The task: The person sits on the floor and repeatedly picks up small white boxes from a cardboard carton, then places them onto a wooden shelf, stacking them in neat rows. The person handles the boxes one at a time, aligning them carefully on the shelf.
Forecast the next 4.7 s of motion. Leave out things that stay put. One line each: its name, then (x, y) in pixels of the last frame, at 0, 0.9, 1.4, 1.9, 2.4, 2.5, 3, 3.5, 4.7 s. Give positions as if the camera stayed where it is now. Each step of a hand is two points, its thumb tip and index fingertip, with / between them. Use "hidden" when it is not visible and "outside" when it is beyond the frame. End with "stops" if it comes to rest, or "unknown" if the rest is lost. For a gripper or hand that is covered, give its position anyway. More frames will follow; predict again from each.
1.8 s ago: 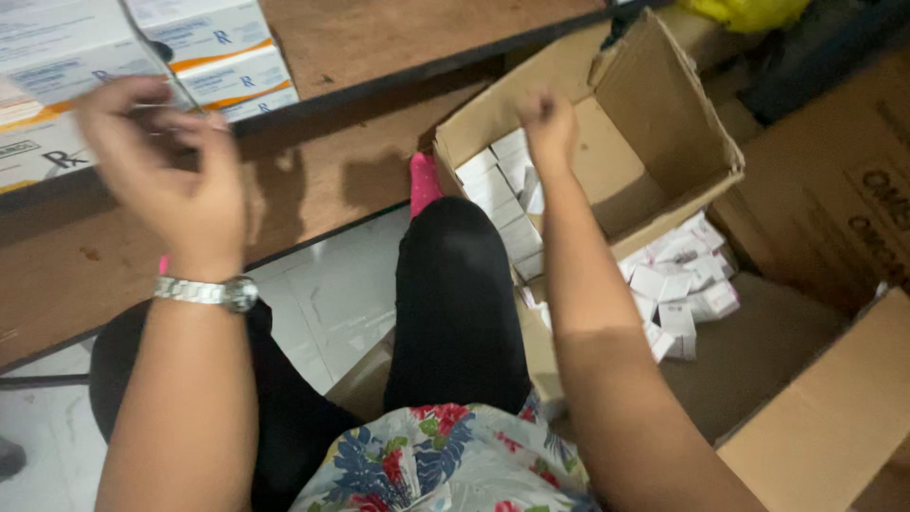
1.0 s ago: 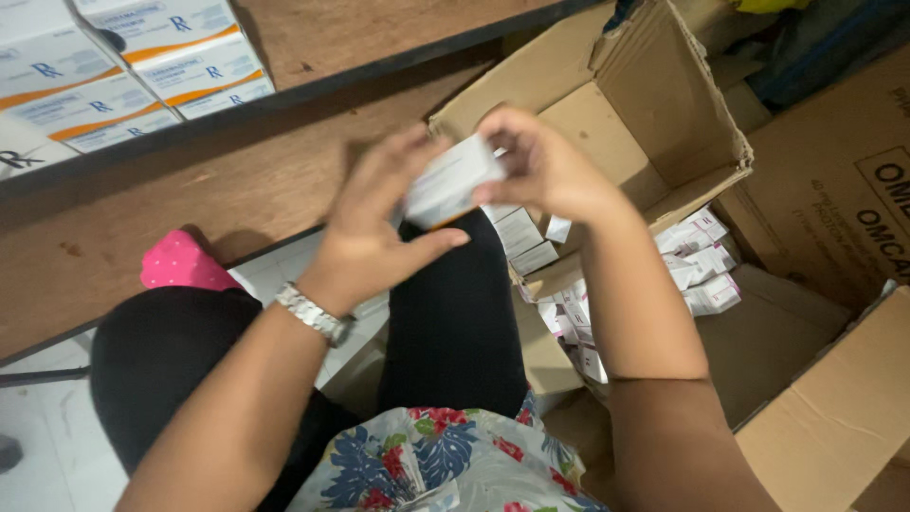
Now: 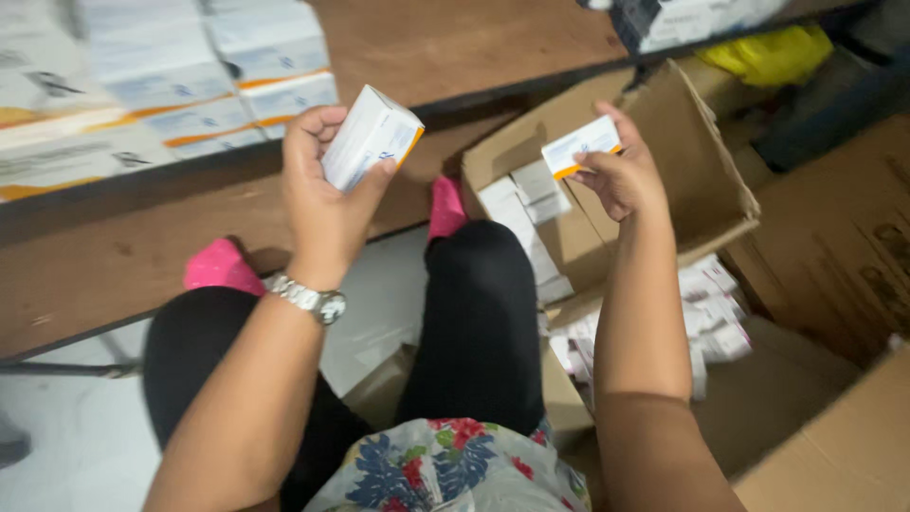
small white and orange medicine box: (371, 138) (149, 128) (182, 135) (287, 137) (320, 65) (310, 59) (303, 45) (298, 37) (286, 38)
small white and orange medicine box: (582, 146) (322, 49) (309, 43) (285, 15) stops
small white and orange medicine box: (549, 208) (549, 208) (549, 208) (549, 208) (549, 208) (549, 208) (549, 208) (549, 208) (546, 227)
small white and orange medicine box: (540, 189) (540, 189) (540, 189) (540, 189) (540, 189) (540, 189) (540, 189) (540, 189) (543, 209)
left hand: (392, 161)/(345, 113) (176, 137)/(97, 120) (212, 138)/(136, 117) (310, 157)/(277, 125) (247, 134)/(219, 117) (246, 136)/(222, 121) (250, 134)/(235, 129) (255, 137)/(242, 133) (416, 200)/(418, 192)
right hand: (583, 157)/(604, 105) (345, 76)/(352, 20) (321, 65)/(333, 10) (340, 154)/(312, 87) (348, 84)/(347, 31) (339, 80)/(341, 33) (321, 61)/(335, 13) (315, 56)/(327, 10) (533, 205)/(561, 196)

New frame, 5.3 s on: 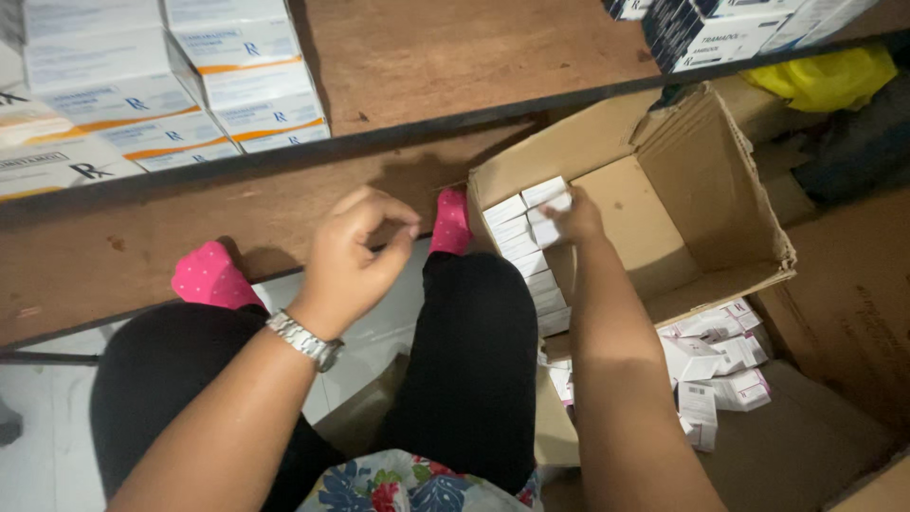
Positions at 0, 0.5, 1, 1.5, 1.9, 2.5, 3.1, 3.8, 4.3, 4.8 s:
small white and orange medicine box: (552, 230) (436, 239) (276, 187) (285, 52) (272, 56) (229, 27) (229, 27) hidden hidden hidden
small white and orange medicine box: (549, 210) (413, 195) (154, 136) (40, 127) (126, 127) (250, 102) (267, 55) (223, 53) stops
left hand: (409, 230)/(410, 215) (431, 214)/(391, 173) (157, 162)/(145, 123) (28, 161)/(27, 124) (122, 144)/(118, 116) (206, 150)/(171, 115) (206, 145)/(207, 133) (363, 195)/(360, 186) (381, 212)/(376, 202) (385, 212)/(379, 205)
right hand: (541, 201)/(571, 180) (459, 211)/(454, 138) (363, 184)/(332, 85) (330, 70)/(335, 14) (297, 63)/(327, 11) (312, 115)/(295, 36) (313, 61)/outside (515, 166)/(521, 162) (503, 237)/(531, 229) (500, 237)/(538, 217)

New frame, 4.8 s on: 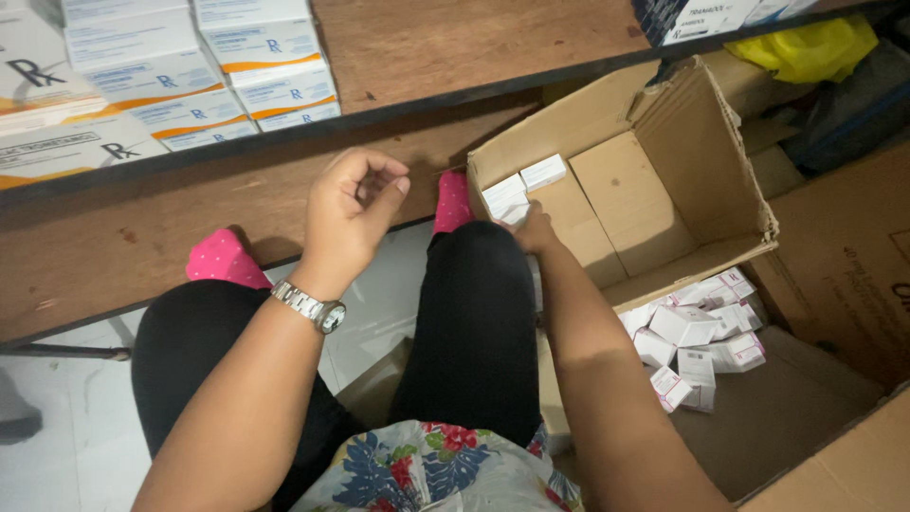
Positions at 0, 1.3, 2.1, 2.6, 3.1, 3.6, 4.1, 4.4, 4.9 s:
small white and orange medicine box: (520, 229) (125, 239) (227, 76) (169, 65) (62, 47) stops
small white and orange medicine box: (513, 213) (204, 131) (134, 161) (128, 169) (205, 166) (257, 93) (233, 64) (234, 55) (219, 44)
left hand: (403, 182)/(398, 175) (350, 198)/(247, 82) (186, 133)/(151, 124) (191, 138)/(157, 127) (264, 139)/(230, 126) (277, 142)/(240, 120) (286, 146)/(255, 125) (292, 147)/(262, 128) (306, 141)/(278, 123)
right hand: (502, 219)/(539, 198) (360, 138)/(316, 71) (344, 53)/(340, 11) (313, 37)/outside (324, 93)/(323, 32) (343, 101)/(331, 37) (314, 62)/outside (311, 48)/outside (294, 46)/outside

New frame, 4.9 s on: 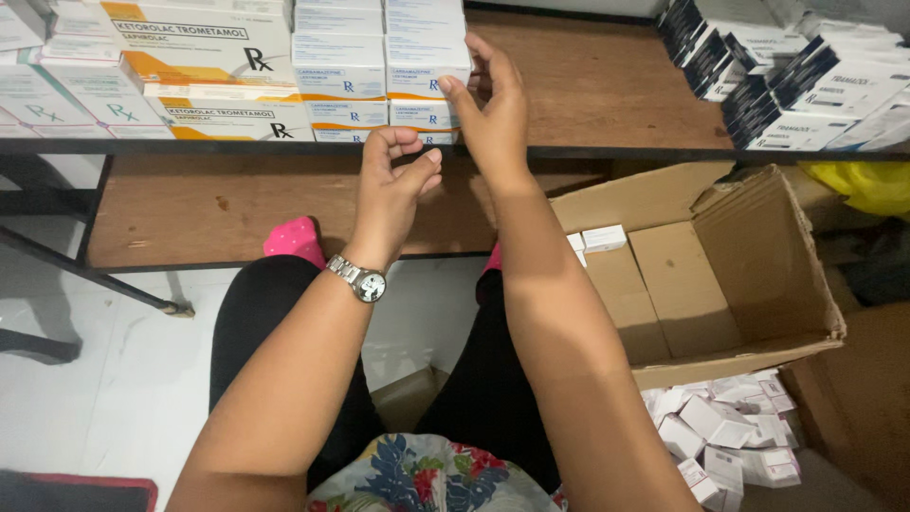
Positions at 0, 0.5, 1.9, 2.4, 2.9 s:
small white and orange medicine box: (428, 68) (445, 82) (445, 82) (445, 82) hidden
small white and orange medicine box: hidden hidden (562, 219) (402, 149) (475, 83)
small white and orange medicine box: hidden hidden (555, 178) (368, 125) (336, 103)
left hand: (433, 155)/(412, 136) (426, 167)/(411, 148) (514, 253)/(474, 128) (404, 165)/(358, 114) (339, 124)/(302, 97)
right hand: (443, 80)/(467, 36) (618, 142)/(626, 138) (575, 202)/(569, 168) (414, 173)/(398, 81) (500, 106)/(519, 65)

